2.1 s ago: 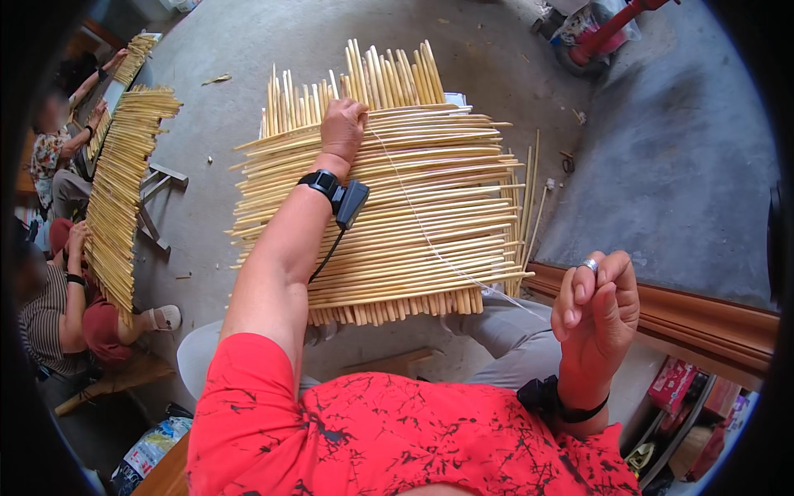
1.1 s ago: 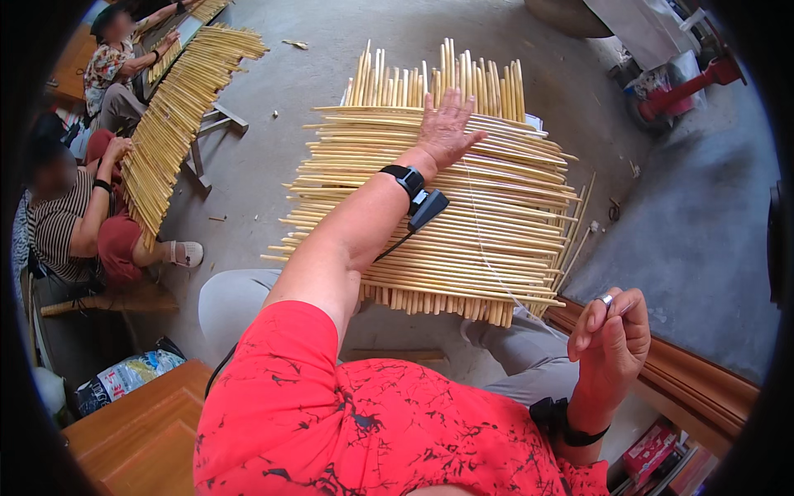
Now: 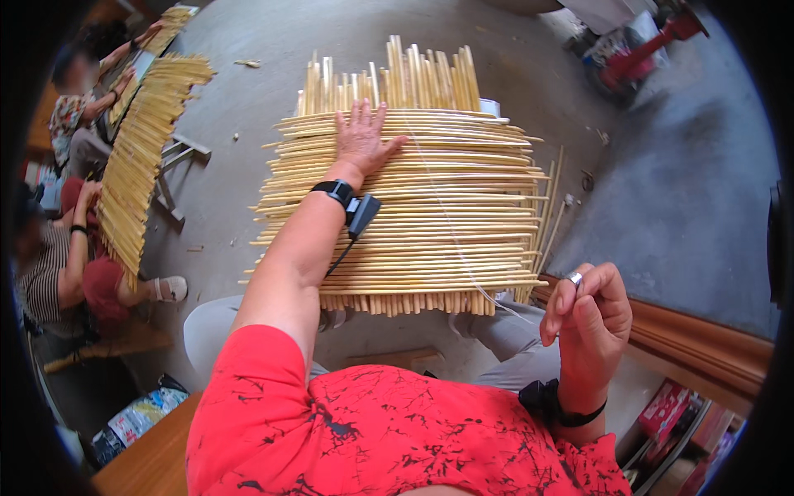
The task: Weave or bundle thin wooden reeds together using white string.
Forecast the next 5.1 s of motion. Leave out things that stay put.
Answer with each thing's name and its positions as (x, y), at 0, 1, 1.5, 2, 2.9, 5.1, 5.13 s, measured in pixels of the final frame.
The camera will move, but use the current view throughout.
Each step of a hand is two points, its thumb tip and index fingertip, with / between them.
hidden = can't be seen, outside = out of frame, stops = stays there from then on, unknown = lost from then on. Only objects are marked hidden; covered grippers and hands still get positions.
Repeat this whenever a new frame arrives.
white string: (454, 236) (480, 234) (474, 233) (475, 273) (455, 261) (493, 251) (496, 251)
left hand: (408, 136)/(382, 99) (406, 129)/(387, 98) (405, 120)/(388, 87) (416, 184)/(404, 144) unknown
right hand: (587, 294)/(582, 293) (598, 319)/(592, 316) (633, 259)/(620, 257) (633, 237)/(620, 230) (623, 227)/(616, 224) (558, 296)/(555, 297) (555, 300)/(553, 301)

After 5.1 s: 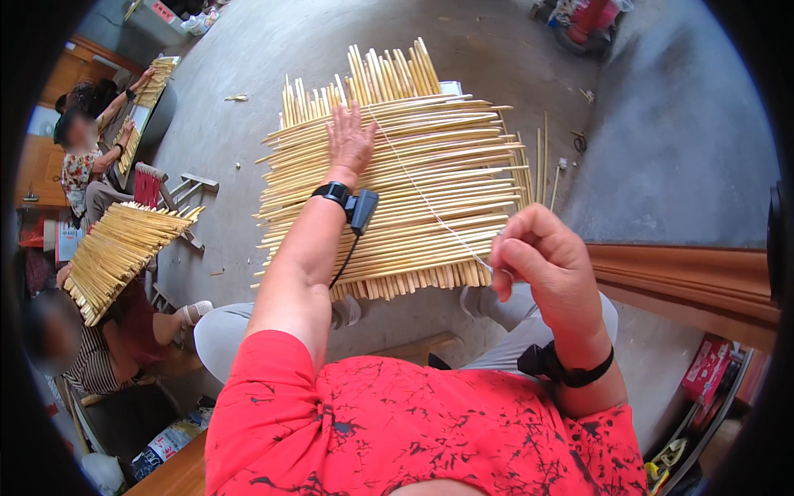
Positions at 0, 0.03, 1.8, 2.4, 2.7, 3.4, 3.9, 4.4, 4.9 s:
white string: (428, 205) (429, 204) (533, 173) (541, 182) (525, 185) (532, 174) (543, 192) (408, 203) (404, 209)
left hand: (375, 120)/(354, 98) (372, 119)/(351, 97) (374, 109)/(371, 100) (376, 111)/(371, 107) (377, 111)/(372, 109) (376, 110)/(374, 104) (379, 112)/(373, 108) (376, 111)/(369, 102) (379, 110)/(372, 101)

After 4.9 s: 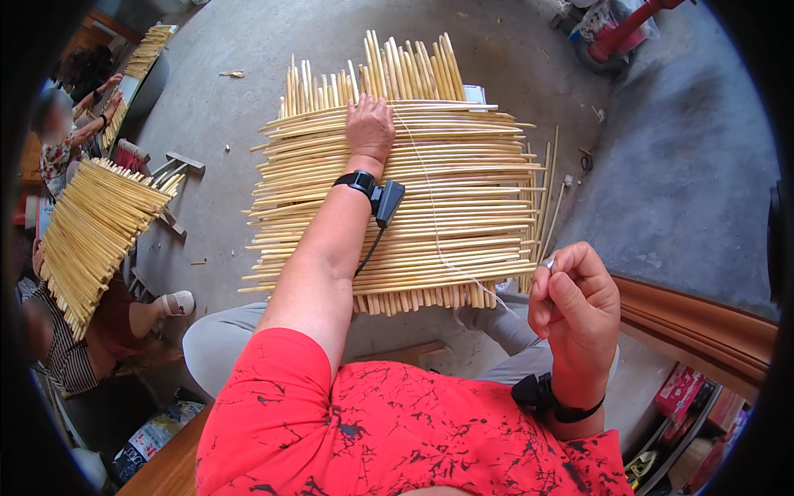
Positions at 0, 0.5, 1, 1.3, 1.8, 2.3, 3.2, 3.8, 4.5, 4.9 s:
white string: (438, 246) (434, 242) (449, 246) (449, 239) (441, 232) (437, 238) (438, 229) (431, 236) (397, 189) (420, 187)
single wooden reed: hidden hidden hidden hidden (376, 107) (373, 118) (424, 154) (464, 268) (372, 143) (389, 156)
left hand: (390, 106)/(383, 95) (391, 104)/(384, 95) (369, 93)/(370, 82) (379, 100)/(378, 93) (382, 96)/(379, 94) (385, 108)/(383, 106) (376, 108)/(386, 105) (380, 90)/(380, 67) (385, 188)/(382, 151) (415, 187)/(417, 187)
right hand: (557, 270)/(562, 266) (582, 276)/(582, 271) (568, 271)/(571, 267) (556, 269)/(559, 265) (486, 266)/(488, 267) (455, 168)/(451, 148) (462, 148)/(455, 145) (497, 271)/(491, 266) (454, 198)/(443, 204) (449, 202)/(435, 212)

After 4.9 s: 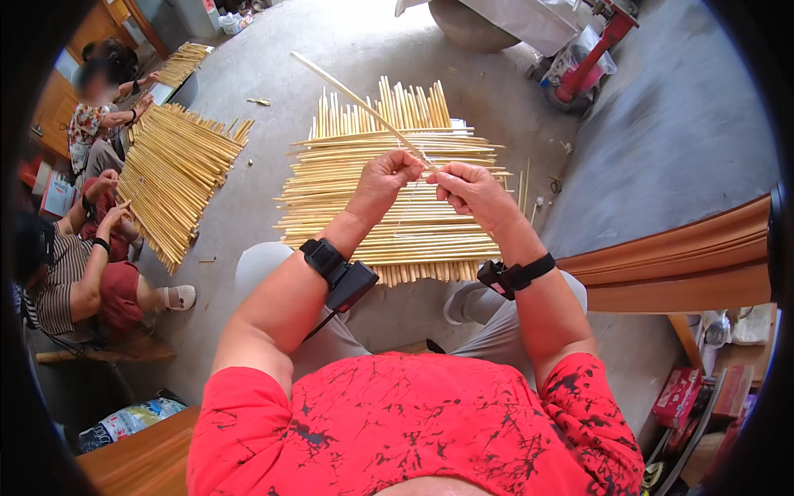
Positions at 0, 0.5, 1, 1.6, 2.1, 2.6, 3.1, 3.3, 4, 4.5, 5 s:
white string: (422, 162) (435, 136) (438, 149) (398, 170) (406, 180) (402, 179) (397, 195) (393, 198) (436, 198) (437, 198) (408, 224)
single wooden reed: (403, 140) (495, 117) (420, 135) (389, 165) (396, 178) (397, 184) (392, 196) (383, 201) (377, 204) (363, 194) (372, 201)
left hand: (418, 164)/(419, 165) (363, 158)/(365, 160) (399, 169)/(389, 139) (397, 167)/(403, 174) (406, 182)/(410, 183) (389, 172)/(403, 176) (384, 180)/(389, 191) (380, 182)/(387, 190) (384, 190)/(381, 196) (371, 181)/(364, 190) (373, 171)/(371, 191)
right hand: (441, 170)/(431, 179) (500, 142)/(490, 149) (449, 167)/(448, 174) (437, 177)/(434, 170) (442, 175)/(442, 179) (472, 152)/(470, 156) (461, 155)/(457, 164) (482, 146)/(478, 155) (551, 134)/(544, 139) (557, 136)/(550, 139) (452, 168)/(449, 174)

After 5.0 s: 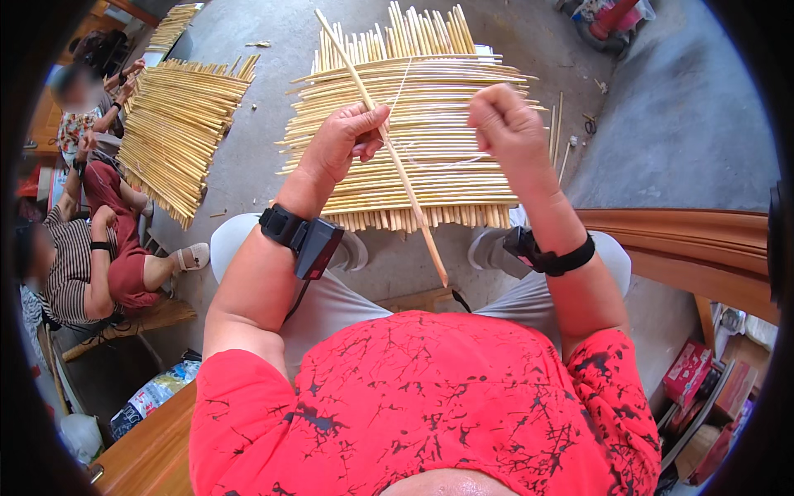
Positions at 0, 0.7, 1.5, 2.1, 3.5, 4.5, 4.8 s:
white string: (428, 164) (407, 166) (378, 172) (398, 92) (376, 122) (396, 95) (401, 82)
single wooden reed: (385, 136) (385, 136) (367, 106) outside hidden (594, 71) (594, 71)
thin metal needle: hidden hidden hidden hidden hidden (530, 108) (552, 94)
left hand: (383, 102)/(383, 125) (383, 103)/(387, 126) (353, 84)/(355, 99) (386, 96)/(385, 102) (361, 111)/(356, 105) (398, 145)/(399, 142) (398, 111)/(394, 109)
right hand: (480, 97)/(477, 104) (452, 118)/(454, 118) unknown

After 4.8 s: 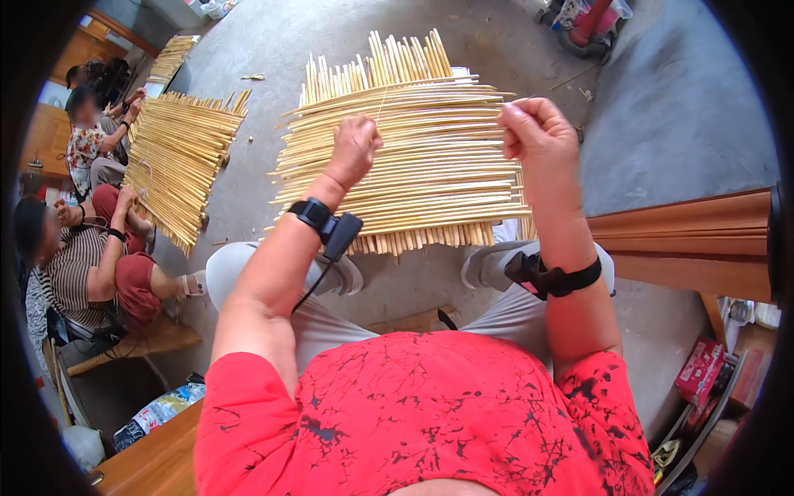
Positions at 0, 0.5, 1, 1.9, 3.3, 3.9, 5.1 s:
white string: (381, 109) (382, 128) (381, 129) (393, 136) (395, 125) stops
thin metal needle: (511, 104) (456, 135) (424, 159) (413, 152) (396, 151) hidden hidden
left hand: (379, 138)/(376, 136) (374, 125)/(383, 135) (373, 134)/(381, 143) (397, 160)/(397, 170) (373, 142)/(373, 142) (390, 153)/(390, 153) (373, 148)/(375, 152)
right hand: (510, 104)/(506, 108) (424, 134)/(435, 134) (410, 159)/(419, 160) (415, 156)/(419, 150) (411, 149)/(404, 153) (403, 153)/(404, 146) (396, 166)/(390, 162)

